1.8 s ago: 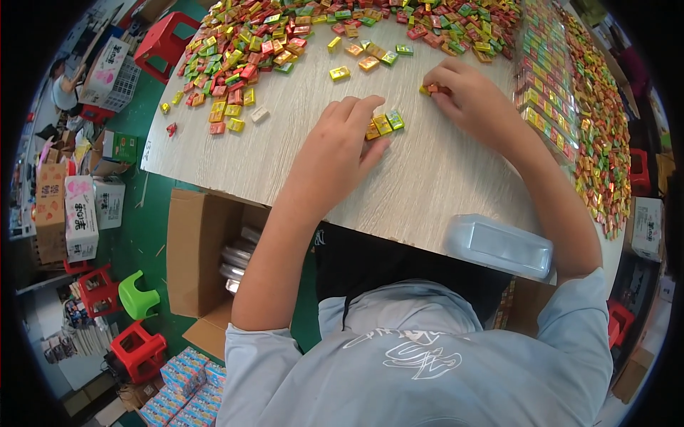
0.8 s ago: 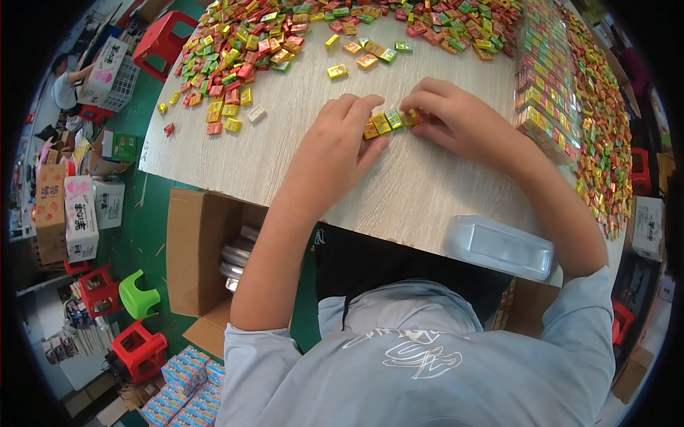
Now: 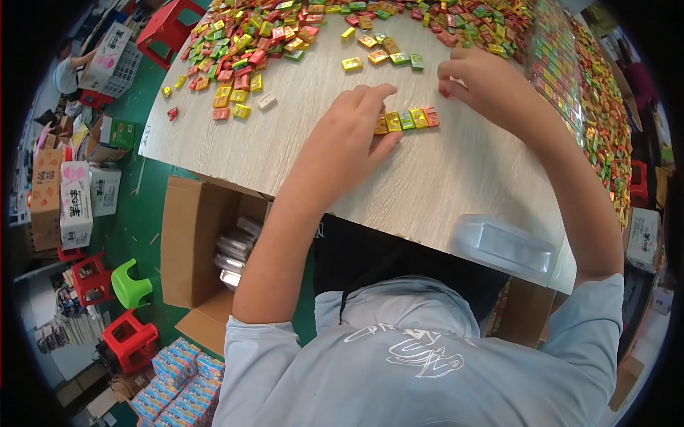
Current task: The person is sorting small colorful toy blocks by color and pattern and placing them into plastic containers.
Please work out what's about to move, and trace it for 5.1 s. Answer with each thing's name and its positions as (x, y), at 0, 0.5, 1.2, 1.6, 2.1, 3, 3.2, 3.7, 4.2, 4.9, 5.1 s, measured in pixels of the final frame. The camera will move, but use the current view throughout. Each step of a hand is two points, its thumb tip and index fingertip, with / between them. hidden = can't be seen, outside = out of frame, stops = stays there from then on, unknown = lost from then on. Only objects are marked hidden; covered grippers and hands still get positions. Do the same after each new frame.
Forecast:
clear plastic tray stack: (503, 247) (503, 247) (503, 247) (503, 247) (503, 247) (503, 247) (503, 247) (503, 247) (503, 247) (488, 252) (493, 254)
row of colorful blocks with yellow end: (406, 120) (408, 119) (401, 118) (400, 117) (392, 120) (509, 227) (516, 255) (500, 240) stops
yellow block: (419, 118) (419, 118) (419, 118) (419, 117) (459, 150) (544, 247) (543, 271) (525, 254) stops
yellow block: (352, 64) (356, 63) (350, 126) (363, 123) hidden hidden (498, 244) hidden hidden (478, 232) (483, 230)
left hand: (394, 133)/(394, 90) (354, 83)/(346, 58) (341, 139)/(346, 121) (361, 138)/(362, 115) (381, 135)/(381, 108) (490, 239)/(518, 202) (494, 263)/(523, 236) (478, 245)/(496, 220) (472, 256)/(483, 220) (460, 249)/(469, 188) (461, 252)/(471, 186)
right hand: (449, 81)/(447, 74) (439, 79)/(429, 65) (447, 128)/(438, 101) (434, 134)/(424, 109) (415, 132)/(408, 108) (531, 255)/(543, 222) (526, 281)/(540, 251) (520, 268)/(530, 250) (513, 279)/(526, 256) (512, 265)/(523, 253) (515, 265)/(526, 251)

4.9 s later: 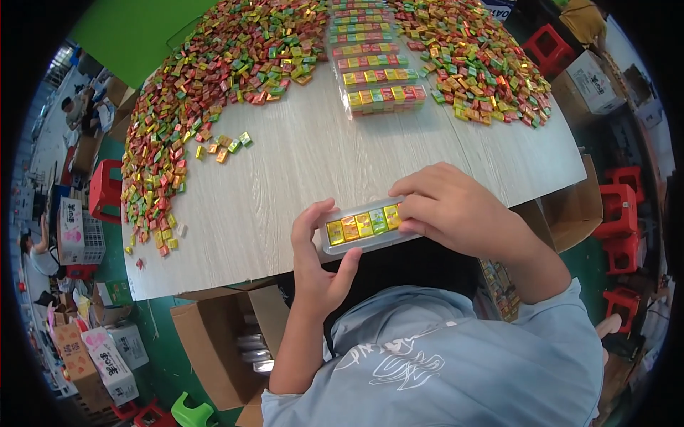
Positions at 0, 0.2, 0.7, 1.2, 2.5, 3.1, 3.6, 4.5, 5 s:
clear plastic tray stack: (369, 237) (374, 236) (382, 224) (380, 206) (430, 174) (435, 177) (437, 183) (306, 224) (306, 224)
row of colorful blocks with yellow end: (374, 222) (378, 221) (403, 137) (389, 124) (394, 125) stops
yellow block: (392, 217) (395, 217) (419, 137) (400, 123) (400, 125) (400, 125) (400, 125) hidden hidden
yellow block: (335, 232) (336, 228) (376, 137) (359, 130) (354, 133) (354, 133) (354, 133) hidden hidden
left hand: (356, 249)/(317, 203) (358, 250)/(316, 201) (351, 252)/(330, 201) (342, 222)/(324, 173) (400, 165)/(375, 135) (411, 161)/(387, 134) (411, 171)/(398, 143) (238, 265)/(235, 249) (241, 164)/(236, 149)
right hand: (406, 230)/(407, 214) (406, 229)/(408, 210) (426, 150)/(421, 131) (423, 153)/(417, 128) (446, 238)/(446, 216) (445, 240)/(448, 215) (453, 244)/(451, 206) (384, 184)/(346, 148) (270, 143)/(260, 135)

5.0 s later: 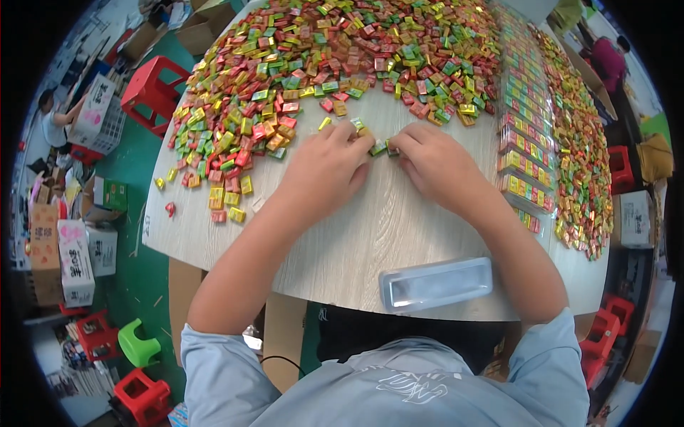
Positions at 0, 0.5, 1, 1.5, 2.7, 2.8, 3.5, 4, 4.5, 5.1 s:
row of colorful blocks with orange end: hidden hidden (375, 186) (393, 174) (374, 170) (381, 177) (391, 177) stops
left hand: (361, 163)/(364, 143) (355, 191)/(359, 177) (324, 187)/(338, 169) (325, 163)/(336, 137) (349, 182)/(355, 161) (352, 186)/(358, 164) (358, 185)/(352, 164) (350, 189)/(349, 163) (368, 187)/(369, 161) (373, 192)/(373, 168)
right hand: (404, 159)/(397, 145) (398, 193)/(401, 178) (382, 196)/(381, 178) (393, 182)/(393, 167) (384, 183)/(379, 158) (391, 185)/(386, 159) (419, 102)/(412, 86) (430, 150)/(423, 138) (437, 187)/(429, 174) (415, 193)/(409, 166)

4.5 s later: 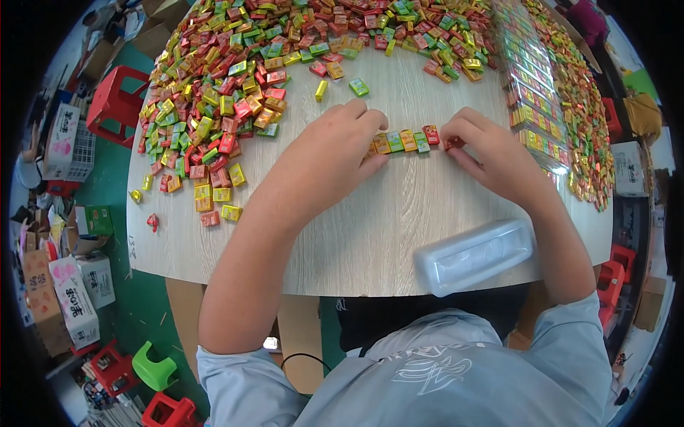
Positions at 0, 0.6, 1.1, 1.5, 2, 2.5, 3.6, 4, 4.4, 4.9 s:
clear plastic tray stack: (474, 256) (474, 256) (474, 256) (474, 256) (474, 256) (474, 256) (463, 265) (475, 259) (482, 259) (482, 259)
row of colorful blocks with orange end: (407, 140) (407, 145) (400, 145) (467, 208) (468, 241) (457, 237) (467, 244) (487, 231) (518, 165) (523, 166)
left hand: (380, 157)/(378, 128) (385, 162)/(383, 135) (379, 158)/(374, 136) (428, 226)/(435, 194) (431, 269)/(431, 237) (432, 265)/(424, 219) (433, 266)/(433, 223) (428, 266)/(411, 212) (408, 234)/(374, 172) (365, 106)/(342, 56)
right hand: (454, 150)/(444, 136) (430, 158)/(421, 129) (416, 153)/(404, 132) (489, 205)/(481, 189) (491, 260)/(493, 230) (478, 263)/(481, 222) (481, 257)/(483, 231) (512, 242)/(515, 227) (532, 184)/(535, 173) (534, 182)/(537, 171)

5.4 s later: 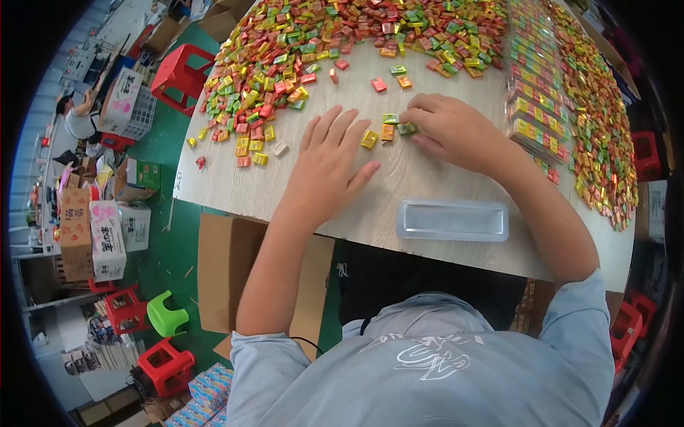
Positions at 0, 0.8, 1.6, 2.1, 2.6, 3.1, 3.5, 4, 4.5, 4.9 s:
row of mixed colorful blocks: (387, 132) (391, 139) (395, 149) (392, 149) (390, 149) (393, 149) (404, 149) stops
green block: (390, 118) (390, 118) (390, 118) (390, 118) (401, 125) (430, 126) (425, 142) stops
orange block: (404, 81) (404, 81) (404, 81) (404, 81) (404, 81) (404, 81) (404, 81) (441, 110) (437, 103) (420, 78)
left hand: (376, 166)/(366, 121) (382, 174)/(380, 136) (341, 179)/(337, 156) (367, 173)/(361, 156) (365, 167)/(366, 135) (376, 168)/(377, 133) (384, 166)/(380, 141) (386, 169)/(381, 143) stops
right hand: (420, 137)/(413, 124) (400, 151)/(390, 131) (410, 93)/(390, 85) (435, 152)/(421, 145) (432, 131)/(420, 122) (433, 130)/(429, 121) (423, 111)/(414, 100) (442, 100)/(433, 86) (448, 118)/(447, 111) (451, 114)/(439, 107)

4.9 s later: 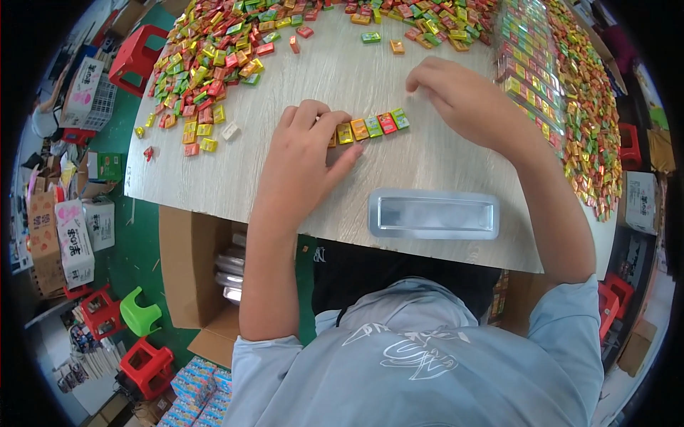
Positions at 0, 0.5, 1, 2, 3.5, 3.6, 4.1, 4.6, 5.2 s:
row of mixed colorful blocks: (372, 126) (375, 125) (370, 124) (430, 201) (479, 163) (511, 150) (507, 143) stops
green block: (400, 118) (400, 118) (396, 121) (467, 205) hidden hidden hidden hidden hidden
orange block: (397, 47) (397, 47) (397, 47) (397, 47) (397, 47) (397, 47) (398, 58) (410, 72) (425, 92)
left hand: (354, 147)/(343, 121) (355, 146)/(347, 118) (354, 143)/(345, 115) (397, 214)/(402, 178) (381, 212)/(353, 136) (361, 148)/(343, 86) (398, 87)/(395, 47) (426, 102)/(439, 64) (425, 86)/(430, 38)
right hand: (432, 87)/(418, 79) (449, 79)/(419, 59) (423, 115)/(406, 98) (462, 221)/(464, 192) (509, 194)/(515, 188) (536, 179)/(542, 174) (527, 177)/(536, 161) (526, 181)/(535, 163) (527, 184)/(535, 165)

